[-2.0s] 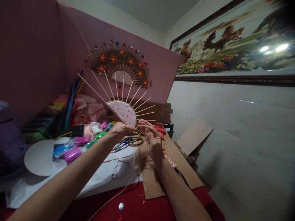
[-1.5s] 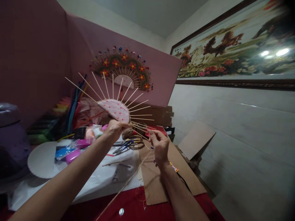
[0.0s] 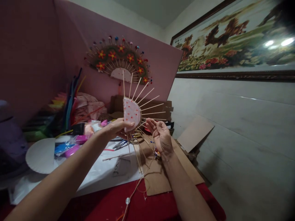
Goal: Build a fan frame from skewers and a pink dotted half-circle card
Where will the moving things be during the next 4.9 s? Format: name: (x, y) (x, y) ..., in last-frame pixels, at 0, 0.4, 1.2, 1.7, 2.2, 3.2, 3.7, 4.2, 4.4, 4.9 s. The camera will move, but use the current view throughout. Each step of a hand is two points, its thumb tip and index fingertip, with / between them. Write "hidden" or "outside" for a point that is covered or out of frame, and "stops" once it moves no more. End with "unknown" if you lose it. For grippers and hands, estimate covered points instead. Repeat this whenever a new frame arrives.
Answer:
pink dotted half-circle fan frame with skewers: (132, 114) (127, 111) (113, 105) (122, 110) (136, 117) (117, 102) (124, 106) (139, 115) stops
jute twine strand: (151, 157) (154, 153) (155, 154) (153, 157) (141, 185) (152, 160) (150, 163) (138, 189) (134, 194) (135, 193)
left hand: (136, 125)/(136, 124) (135, 122)/(134, 121) (122, 113)/(123, 114) (125, 116)/(126, 115) (139, 126)/(141, 125) (124, 113)/(123, 111) (127, 113)/(127, 114) (139, 123)/(143, 123) stops
right hand: (158, 122)/(159, 126) (162, 122)/(163, 124) (160, 122)/(160, 126) (154, 126)/(153, 129) (155, 126)/(154, 130) (156, 127)/(155, 130) (155, 125)/(155, 129) (153, 127)/(152, 130) stops

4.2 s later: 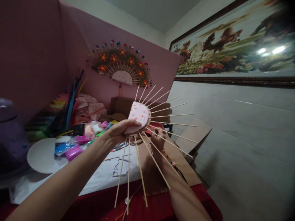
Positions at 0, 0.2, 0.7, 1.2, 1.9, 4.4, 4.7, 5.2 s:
pink dotted half-circle fan frame with skewers: (140, 117) (140, 118) (139, 117) (135, 115) (121, 109) (106, 95) (149, 120) (161, 128)
jute twine strand: (137, 189) (134, 194) (135, 192) (140, 185) (154, 167) (144, 124) (132, 177) (132, 180)
left hand: (140, 124)/(144, 124) (141, 124)/(144, 126) (141, 124)/(144, 125) (137, 122)/(140, 120) (125, 116)/(126, 113) (115, 101)/(119, 106) (140, 126)/(142, 117) (144, 135)/(149, 127)
right hand: (153, 128)/(152, 131) (153, 128)/(152, 131) (152, 128)/(152, 131) (155, 127)/(155, 130) (164, 124)/(162, 132) (159, 126)/(155, 126) (139, 141)/(140, 126) (153, 127)/(154, 123)

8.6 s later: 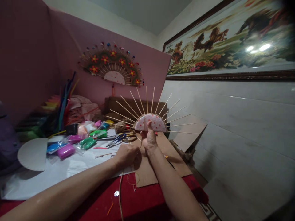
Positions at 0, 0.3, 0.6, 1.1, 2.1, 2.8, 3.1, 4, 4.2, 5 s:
pink dotted half-circle fan frame with skewers: (151, 122) (150, 123) (150, 123) (149, 123) (150, 123) (147, 124) (144, 124) (124, 118) (116, 116) (91, 112)
jute twine strand: (141, 144) (141, 145) (142, 145) (141, 146) (142, 145) (138, 156) (135, 156) (123, 130) (115, 127) (133, 115)
left hand: (137, 151)/(135, 154) (137, 152)/(136, 154) (137, 152)/(136, 154) (137, 151)/(136, 154) (136, 153)/(135, 155) (138, 146)/(138, 147) (135, 132)/(136, 131) (120, 111)/(124, 110) (110, 106)/(114, 101) (89, 102)/(90, 100)
right hand: (149, 120)/(147, 121) (150, 120)/(146, 121) (149, 121)/(146, 122) (148, 121)/(145, 122) (149, 122)/(147, 123) (146, 122)/(141, 123) (144, 122)/(138, 124) (123, 133)/(124, 135) (119, 138)/(119, 142) (149, 121)/(146, 127)

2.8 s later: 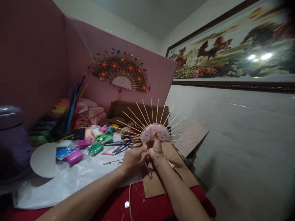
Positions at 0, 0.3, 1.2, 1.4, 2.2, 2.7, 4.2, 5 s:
pink dotted half-circle fan frame with skewers: (156, 132) (153, 132) (135, 126) (128, 124) (103, 119) (103, 120) (113, 122) (118, 129)
jute twine strand: (147, 165) (145, 165) (133, 138) (126, 135) (146, 125) (173, 120) (133, 152) (135, 149)
left hand: (147, 154)/(145, 155) (145, 140)/(145, 138) (131, 120)/(135, 118) (123, 114)/(126, 109) (102, 109)/(103, 107) (102, 111)/(105, 110) (112, 111)/(118, 109) (118, 115)/(125, 113)
right hand: (155, 130)/(149, 130) (154, 131)/(147, 132) (134, 141)/(134, 143) (130, 147)/(130, 151) (164, 132)/(159, 138) (178, 118)/(178, 122) (128, 126)/(127, 129) (128, 137)/(129, 132)

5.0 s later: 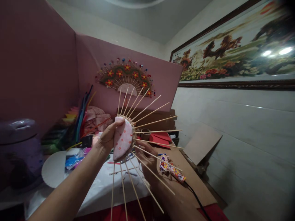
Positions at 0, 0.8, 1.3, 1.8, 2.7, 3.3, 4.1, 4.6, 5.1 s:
pink dotted half-circle fan frame with skewers: (124, 138) (124, 139) (127, 139) (130, 135) (123, 130) (117, 127) (123, 127) (122, 128) (115, 124)
jute twine strand: (142, 161) (159, 164) hidden hidden (148, 135) (156, 139) (135, 145) (134, 146) (138, 146)
left hand: (124, 123)/(131, 121) (125, 123)/(127, 123) (126, 122)/(131, 123) (130, 130)/(136, 128) (123, 125)/(129, 122) (117, 122)/(121, 118) (121, 119)/(127, 116) (121, 119)/(129, 116) (114, 116)/(121, 112)

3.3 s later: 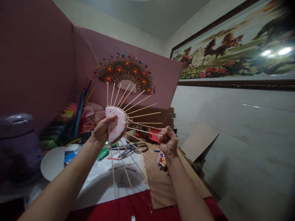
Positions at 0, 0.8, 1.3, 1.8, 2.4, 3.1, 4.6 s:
pink dotted half-circle fan frame with skewers: (117, 123) (122, 123) (121, 124) (115, 120) (111, 119) (115, 121) (122, 117)
jute twine strand: (154, 136) (134, 142) (133, 142) (137, 142) (146, 132) (131, 143) (137, 140)
left hand: (116, 118)/(120, 115) (120, 115)/(126, 113) (121, 116)/(128, 113) (113, 112)/(120, 108) (109, 112)/(113, 110) (116, 115)/(119, 111) (123, 113)/(131, 112)
right hand: (166, 127)/(168, 136) (129, 151)/(136, 154) (130, 149)/(136, 154) (139, 140)/(145, 145) (158, 132)/(162, 140) (131, 154)/(134, 157) (136, 140)/(140, 146)

